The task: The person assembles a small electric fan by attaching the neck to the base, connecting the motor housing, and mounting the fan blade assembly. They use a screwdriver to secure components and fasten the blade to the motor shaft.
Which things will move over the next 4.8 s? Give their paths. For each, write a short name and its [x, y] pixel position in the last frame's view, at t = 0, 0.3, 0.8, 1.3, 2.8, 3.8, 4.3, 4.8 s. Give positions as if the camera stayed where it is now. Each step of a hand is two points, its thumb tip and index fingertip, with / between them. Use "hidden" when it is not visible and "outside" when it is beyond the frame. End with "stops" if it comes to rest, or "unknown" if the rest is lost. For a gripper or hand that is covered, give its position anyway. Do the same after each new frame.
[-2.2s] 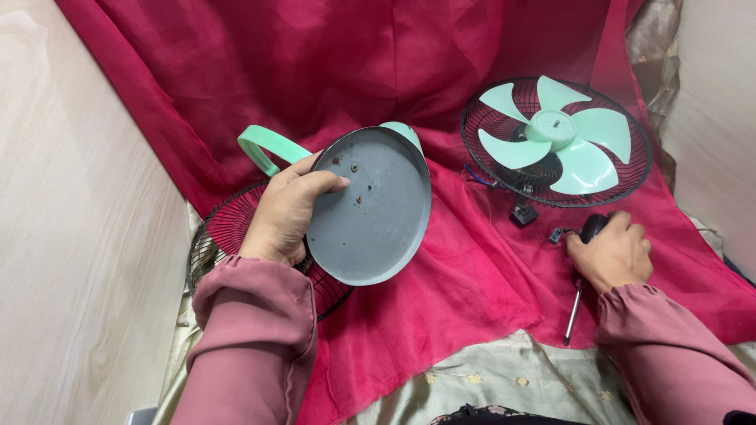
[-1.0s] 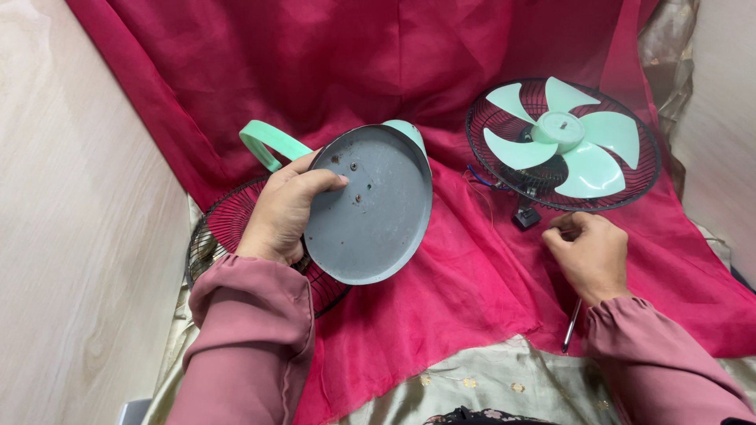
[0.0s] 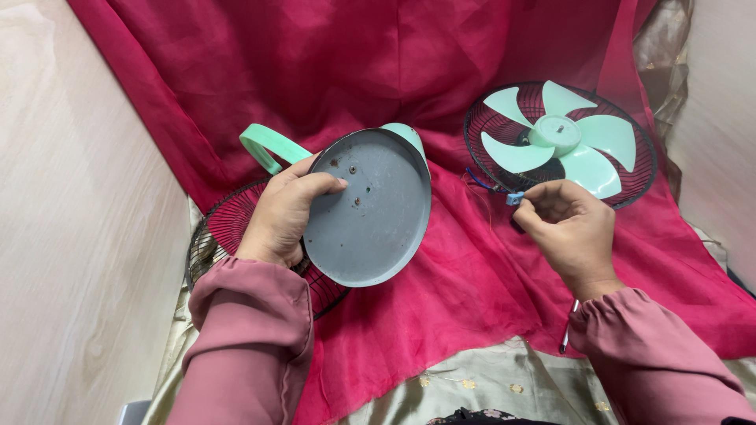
small blue plastic clamp: [515, 198] [524, 186] [545, 172] [534, 175] [492, 233] [492, 233] [495, 234] [486, 243]
right hand: [520, 203]/[526, 196] [528, 189]/[570, 162] [556, 175]/[555, 163] [552, 177]/[545, 158] [514, 253]/[514, 234] [575, 243]/[580, 235] [490, 243]/[499, 224] [487, 249]/[490, 238]

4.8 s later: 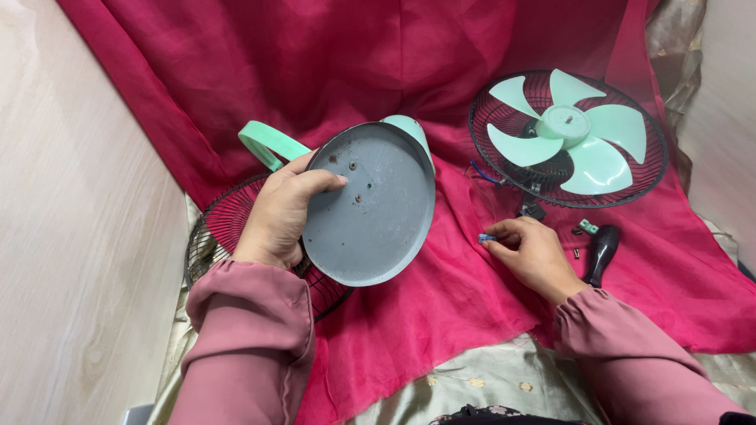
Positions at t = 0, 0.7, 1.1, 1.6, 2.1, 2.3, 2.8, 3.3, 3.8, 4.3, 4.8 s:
small blue plastic clamp: [486, 237] [411, 170] [390, 156] [372, 153] [369, 170] stops
left hand: [336, 178]/[349, 163] [342, 175]/[348, 157] [338, 158]/[346, 147] [348, 170]/[284, 113] [368, 192]/[368, 159] [369, 188]/[361, 161] [367, 181]/[360, 158] stops
right hand: [487, 243]/[490, 232] [411, 187]/[418, 166] [409, 165]/[401, 156] [389, 168]/[381, 159] [391, 166]/[375, 165] [387, 166]/[373, 165] [383, 161]/[372, 165] [383, 166]/[370, 163] [382, 163]/[374, 151] [380, 171]/[375, 154] [380, 170]/[372, 161]

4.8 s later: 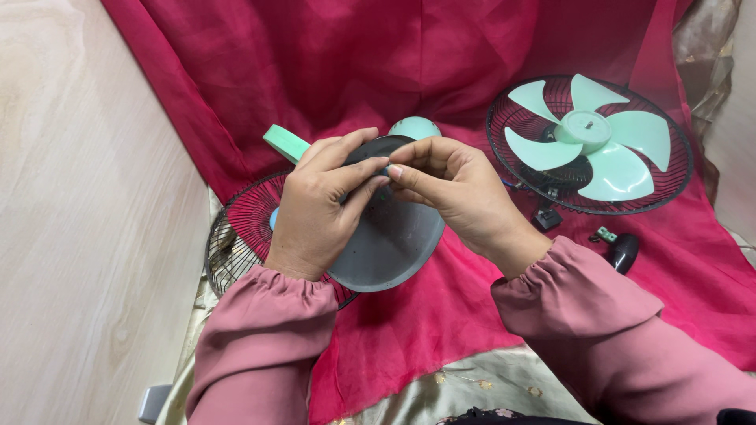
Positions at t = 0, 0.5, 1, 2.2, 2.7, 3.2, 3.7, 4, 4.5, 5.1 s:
small blue plastic clamp: [385, 171] [386, 170] [384, 167] [396, 175] [489, 226] [462, 250] stops
small metal screw: [397, 167] [400, 172] [406, 267] [406, 267] [406, 267] [406, 267] hidden hidden hidden hidden
left hand: [382, 181]/[384, 156] [384, 180]/[385, 155] [383, 179]/[383, 155] [389, 187]/[396, 155] [365, 175]/[374, 118] [365, 173]/[378, 118] [365, 174]/[378, 121] [364, 175]/[378, 124] [366, 173]/[382, 126] [360, 176]/[392, 143]
right hand: [400, 168]/[393, 159] [406, 173]/[393, 163] [433, 165]/[425, 160] [417, 173]/[398, 166] [488, 205]/[513, 200] [385, 279]/[410, 250] [405, 265]/[402, 259] [412, 259]/[408, 251] [416, 246]/[429, 226] [421, 238]/[440, 201]

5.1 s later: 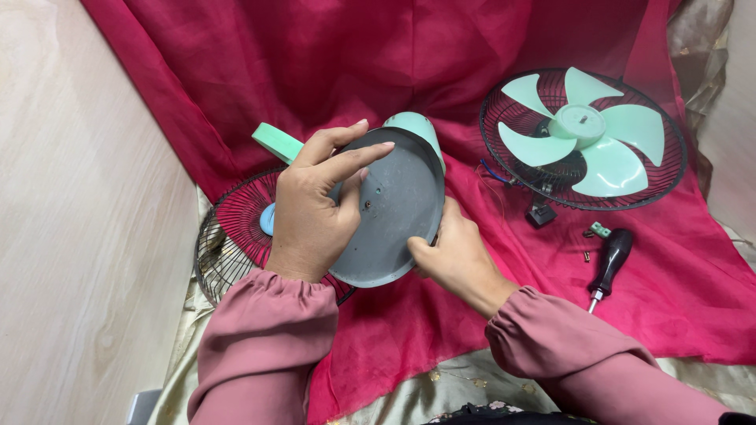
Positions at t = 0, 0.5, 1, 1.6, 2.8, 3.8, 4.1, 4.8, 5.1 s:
round gray fan base with curved green neck: [379, 208] [381, 208] [380, 199] [375, 203] [376, 200] [377, 198] [376, 201] [383, 207] [360, 178]
left hand: [355, 175]/[388, 141] [358, 176]/[387, 141] [359, 164]/[327, 134] [366, 205]/[332, 162] [364, 191]/[348, 161] [368, 192]/[326, 157] [369, 200]/[344, 167] [326, 183]/[338, 148] [303, 129]/[325, 98]
right hand: [418, 236]/[437, 198] [425, 246]/[436, 229] [436, 227]/[443, 222] [431, 213]/[422, 201] [410, 160]/[406, 151] [405, 136]/[400, 127] [404, 139]/[399, 128] [422, 147]/[420, 136] [428, 126]/[429, 114]

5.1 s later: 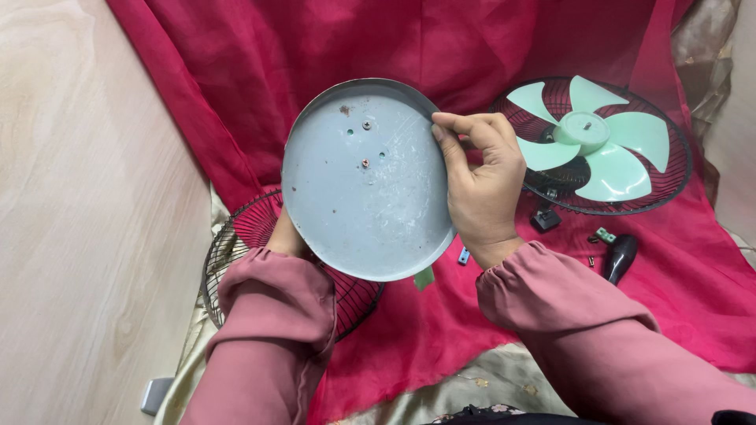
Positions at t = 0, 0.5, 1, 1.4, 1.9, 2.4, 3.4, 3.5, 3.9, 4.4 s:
round gray fan base with curved green neck: [370, 179] [375, 181] [383, 191] [375, 189] [379, 193] [385, 201] [411, 232] [411, 232] [423, 237] [426, 231]
left hand: [316, 132]/[337, 102] [312, 97]/[340, 76] [312, 103]/[343, 95] [312, 122]/[347, 123] [302, 118]/[339, 130] [285, 127]/[335, 148] [370, 172]/[401, 155] [368, 173]/[403, 156] [407, 193]/[429, 163] [467, 258]/[468, 157]
right hand: [436, 129]/[437, 117] [448, 141]/[449, 130] [450, 148]/[449, 138] [449, 151]/[448, 141] [450, 154]/[451, 143] [455, 157]/[454, 147] [528, 212]/[529, 206] [534, 222]/[537, 215] [526, 217]/[529, 207] [517, 181]/[499, 177]

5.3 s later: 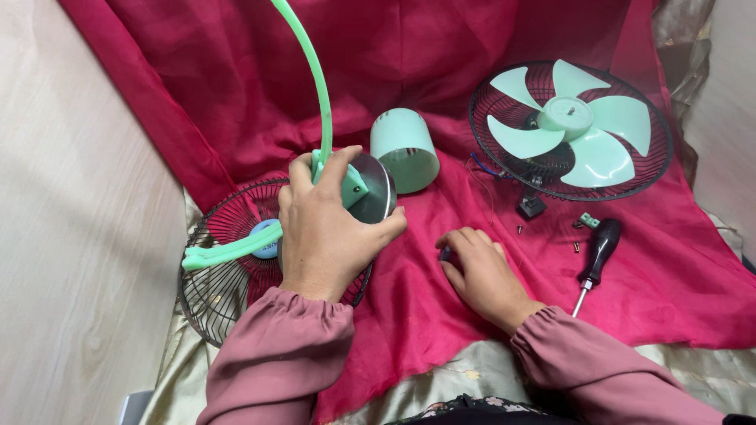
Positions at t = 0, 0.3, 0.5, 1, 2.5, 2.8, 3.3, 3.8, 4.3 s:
round gray fan base with curved green neck: [352, 207] [370, 221] [381, 244] [413, 268] [429, 261] [425, 263] [434, 255] [431, 258] [403, 261]
small blue plastic clamp: [445, 253] [436, 261] [471, 228] hidden hidden hidden hidden hidden hidden
left hand: [395, 218]/[355, 149] [422, 228]/[384, 160] [445, 252]/[420, 180] [437, 240]/[459, 167] [409, 248]/[403, 235] [398, 258]/[394, 259] [385, 252]/[390, 250] [379, 189]/[394, 203] [340, 157]/[350, 161]
right hand: [442, 266]/[440, 249] [441, 250]/[426, 245] [468, 196]/[443, 204] [456, 203]/[443, 201] [465, 237]/[482, 226] [433, 239]/[460, 225] [416, 243]/[457, 214] [410, 247]/[454, 220] [386, 261]/[419, 215]

